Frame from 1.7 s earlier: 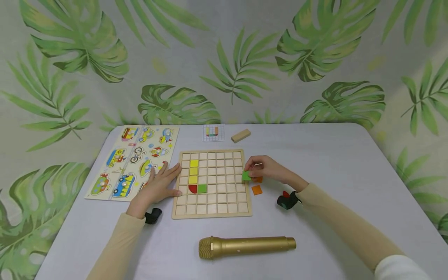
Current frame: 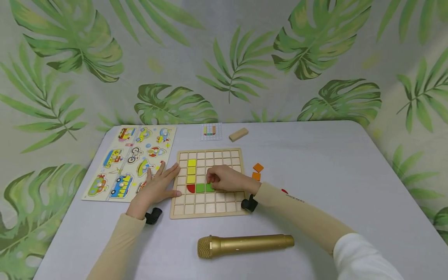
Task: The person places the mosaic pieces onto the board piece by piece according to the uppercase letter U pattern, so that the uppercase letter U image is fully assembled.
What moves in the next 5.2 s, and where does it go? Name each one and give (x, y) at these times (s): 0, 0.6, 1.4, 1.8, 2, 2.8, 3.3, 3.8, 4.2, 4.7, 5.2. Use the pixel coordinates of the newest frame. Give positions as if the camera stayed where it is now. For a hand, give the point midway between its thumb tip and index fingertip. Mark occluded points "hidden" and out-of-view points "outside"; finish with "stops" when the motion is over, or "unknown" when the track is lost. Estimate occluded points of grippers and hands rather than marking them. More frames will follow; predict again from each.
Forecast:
red quarter-circle tile: (284, 191) (284, 191) (284, 191) (284, 191) (284, 191) (285, 195) (271, 186) (249, 181) (230, 183) (219, 186) (219, 187)
right hand: (214, 183) (241, 174) (275, 177) (282, 182) (283, 186) (284, 191) (273, 183) (252, 178) (234, 179) (224, 183) (222, 184)

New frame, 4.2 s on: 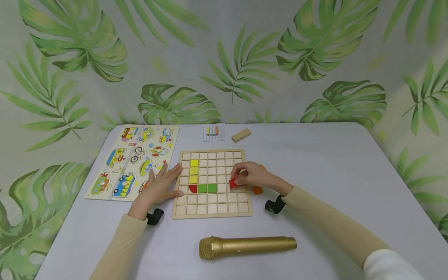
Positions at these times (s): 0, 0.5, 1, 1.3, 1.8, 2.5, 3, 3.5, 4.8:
red quarter-circle tile: (232, 184) (221, 187) stops
orange square tile: (262, 166) (262, 166) (262, 166) (262, 166) (262, 166) (262, 166) (261, 168) (264, 167) (221, 178)
right hand: (237, 180) (226, 184) (224, 184) (228, 180) (254, 166) (264, 165) (262, 168) (264, 166) (224, 175)

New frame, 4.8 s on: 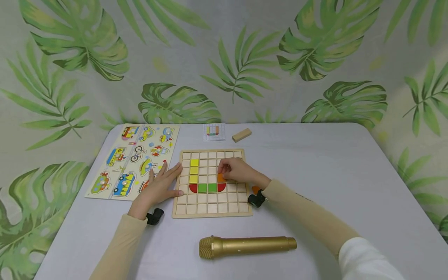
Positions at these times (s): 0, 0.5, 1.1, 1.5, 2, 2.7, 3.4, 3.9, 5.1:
orange square tile: (258, 177) (258, 177) (258, 177) (258, 177) (258, 177) (258, 177) (259, 177) (253, 171) (221, 169)
right hand: (224, 175) (224, 175) (241, 167) (258, 165) (262, 168) (260, 175) (259, 176) (257, 169) (224, 166)

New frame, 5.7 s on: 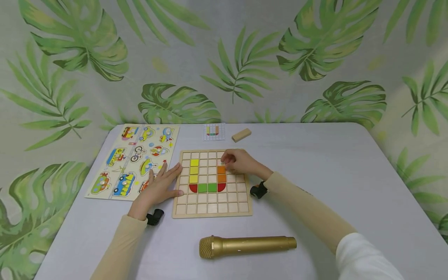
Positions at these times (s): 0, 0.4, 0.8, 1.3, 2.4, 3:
orange square tile: (257, 189) (257, 189) (257, 189) (257, 189) (257, 188) (241, 167)
right hand: (227, 164) (243, 162) (256, 164) (261, 174) (260, 186) (244, 164)

